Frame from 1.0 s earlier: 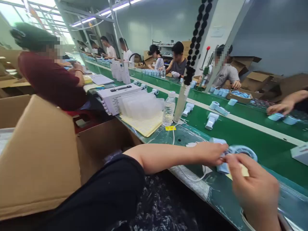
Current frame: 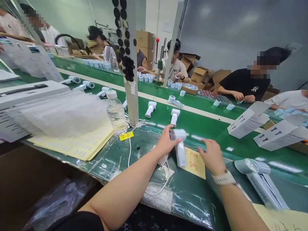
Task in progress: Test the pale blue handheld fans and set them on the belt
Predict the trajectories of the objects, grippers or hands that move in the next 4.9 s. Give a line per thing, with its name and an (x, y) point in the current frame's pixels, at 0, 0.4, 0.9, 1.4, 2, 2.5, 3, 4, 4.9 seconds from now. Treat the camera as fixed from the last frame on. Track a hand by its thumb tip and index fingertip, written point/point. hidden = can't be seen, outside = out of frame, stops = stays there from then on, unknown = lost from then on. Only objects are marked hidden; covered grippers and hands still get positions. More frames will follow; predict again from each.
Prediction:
pale blue handheld fan: (180, 145) (168, 130) (161, 122) (159, 121) (160, 125) (160, 125) (160, 125) (164, 127) (165, 131)
pale blue handheld fan: (175, 116) (176, 116) (169, 128) (168, 122) (170, 123) (171, 123) (171, 123) (175, 127) (176, 145)
white charging cable: (156, 192) (156, 192) (159, 192) (161, 188) (162, 190) (162, 188) (163, 189) (165, 200) (165, 200)
left hand: (180, 140)/(173, 127) (164, 122)/(173, 129) (153, 117)/(166, 121) (147, 114)/(164, 122) (152, 117)/(165, 129) (153, 119)/(166, 130) (152, 119)/(167, 130) (158, 120)/(168, 131) (165, 124)/(172, 130)
right hand: (203, 146)/(203, 140) (173, 126)/(173, 124) (170, 155)/(171, 153) (167, 152)/(168, 147) (164, 154)/(166, 161) (164, 149)/(163, 157) (165, 151)/(164, 158) (175, 146)/(172, 140) (175, 144)/(174, 140)

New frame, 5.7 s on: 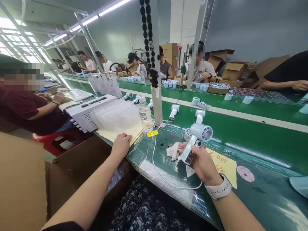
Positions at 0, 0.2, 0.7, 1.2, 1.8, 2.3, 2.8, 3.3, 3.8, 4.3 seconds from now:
pale blue handheld fan: (195, 140) (193, 141) (193, 139) (191, 141) (191, 141) (190, 141) (185, 142) (169, 147) (161, 155) (172, 147)
translucent white bag: hidden hidden hidden hidden (123, 115) (120, 117) (123, 120) (151, 147) (146, 138) (165, 142)
left hand: (130, 138)/(133, 141) (131, 136)/(131, 139) (186, 158)/(182, 160) (180, 155)/(176, 154) (122, 118)/(119, 113) (119, 120)/(115, 118) (137, 124)/(132, 126) (166, 148)/(166, 147) (168, 158)/(176, 156) (165, 145)/(170, 140)
right hand: (191, 143)/(188, 142) (191, 142)/(187, 144) (191, 141)/(188, 141) (189, 142)/(189, 141) (191, 142)/(186, 143) (190, 143)/(186, 144) (183, 146)/(180, 140) (171, 160)/(169, 152) (167, 168)/(168, 164) (187, 157)/(167, 158)

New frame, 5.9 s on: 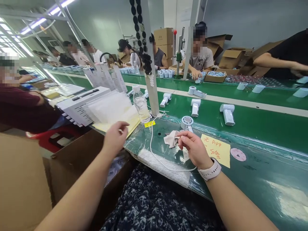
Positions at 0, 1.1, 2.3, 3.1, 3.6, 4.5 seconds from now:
pale blue handheld fan: (188, 124) (191, 114) (167, 119) stops
pale blue handheld fan: (228, 114) (218, 106) (173, 106) (164, 101) (165, 98) (167, 100)
pale blue handheld fan: (195, 107) (195, 107) (184, 112) (178, 106) (180, 105) (181, 106)
white charging cable: (169, 169) (176, 167) (176, 166) stops
left hand: (128, 130)/(130, 128) (192, 125)/(193, 120) (171, 105)/(183, 112) (158, 101)/(173, 111) (160, 103)/(176, 112) (161, 102)/(176, 111)
right hand: (183, 135)/(180, 135) (211, 116)/(213, 115) (189, 125)/(187, 133) (179, 129)/(179, 137) (182, 126)/(180, 136) (184, 126)/(181, 136)

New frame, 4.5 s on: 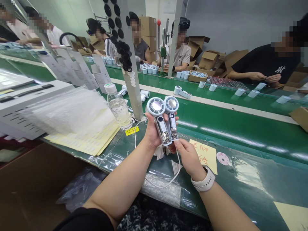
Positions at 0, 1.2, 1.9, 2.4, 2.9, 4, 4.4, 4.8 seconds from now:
pale blue handheld fan: (159, 119) (177, 132) (176, 132) (177, 130) (176, 129) (174, 125) (165, 119) (165, 119)
pale blue handheld fan: (172, 117) (188, 132) (188, 132) (189, 131) (188, 129) (185, 125) (178, 119) (177, 119)
white charging cable: (167, 185) (172, 195) (173, 196) (175, 192) (172, 191) (172, 188) (170, 187) (169, 187)
left hand: (147, 111)/(166, 121) (166, 125)/(182, 138) (166, 124)/(183, 138) (166, 123)/(183, 137) (165, 120)/(182, 134) (163, 118)/(179, 131) (155, 110)/(172, 123) (155, 108)/(171, 122)
right hand: (175, 139)/(172, 149) (190, 135)/(195, 131) (192, 135)/(195, 131) (189, 134)/(195, 129) (193, 132)/(194, 130) (202, 128)/(200, 131) (198, 131)/(199, 131) (196, 132)/(199, 132)

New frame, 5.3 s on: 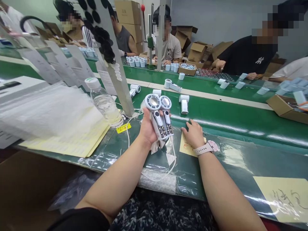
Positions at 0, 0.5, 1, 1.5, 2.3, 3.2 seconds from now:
pale blue handheld fan: (156, 115) (144, 112) (157, 116) (163, 121) (163, 123) (159, 119)
pale blue handheld fan: (167, 114) (160, 109) (171, 116) (176, 121) (177, 123) (173, 119)
white charging cable: (163, 179) (160, 179) (163, 183) (164, 183) (165, 185) (164, 187)
small white wiping cloth: (156, 146) (154, 144) (159, 152) (180, 132) (181, 142) (183, 144)
left hand: (144, 105)/(161, 116) (132, 102)/(152, 114) (145, 106)/(163, 120) (150, 113)/(169, 126) (151, 115)/(170, 130) (148, 109)/(165, 124)
right hand: (183, 127)/(183, 126) (157, 137)/(152, 132) (157, 136)/(156, 129) (181, 123)/(182, 124) (177, 128)/(181, 126) (180, 136)/(181, 129)

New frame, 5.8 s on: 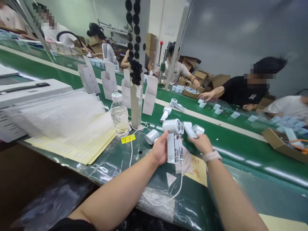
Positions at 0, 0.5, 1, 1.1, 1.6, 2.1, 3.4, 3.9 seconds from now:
pale blue handheld fan: (172, 138) (181, 143) (177, 137) (172, 135) (170, 135) (169, 137) hidden hidden
pale blue handheld fan: (179, 142) (187, 129) (183, 140) (180, 135) (179, 133) (178, 134) hidden hidden
pale blue handheld fan: (198, 131) (202, 143) (202, 143) (202, 143) (202, 143) (202, 143) hidden hidden
pale blue handheld fan: (189, 130) (190, 134) (192, 140) (192, 140) (192, 140) (192, 140) hidden hidden
white charging cable: (168, 201) (178, 196) (170, 200) (170, 198) (169, 204) (167, 206) hidden (128, 161)
left hand: (167, 129)/(179, 137) (181, 145)/(184, 140) (170, 130)/(182, 134) (165, 127)/(180, 132) (161, 128)/(173, 140) (159, 130)/(173, 141) unknown
right hand: (188, 141)/(192, 146) (184, 153)/(181, 141) (177, 154)/(179, 142) (178, 154)/(179, 142) (177, 158)/(180, 143) (176, 158)/(177, 143) unknown

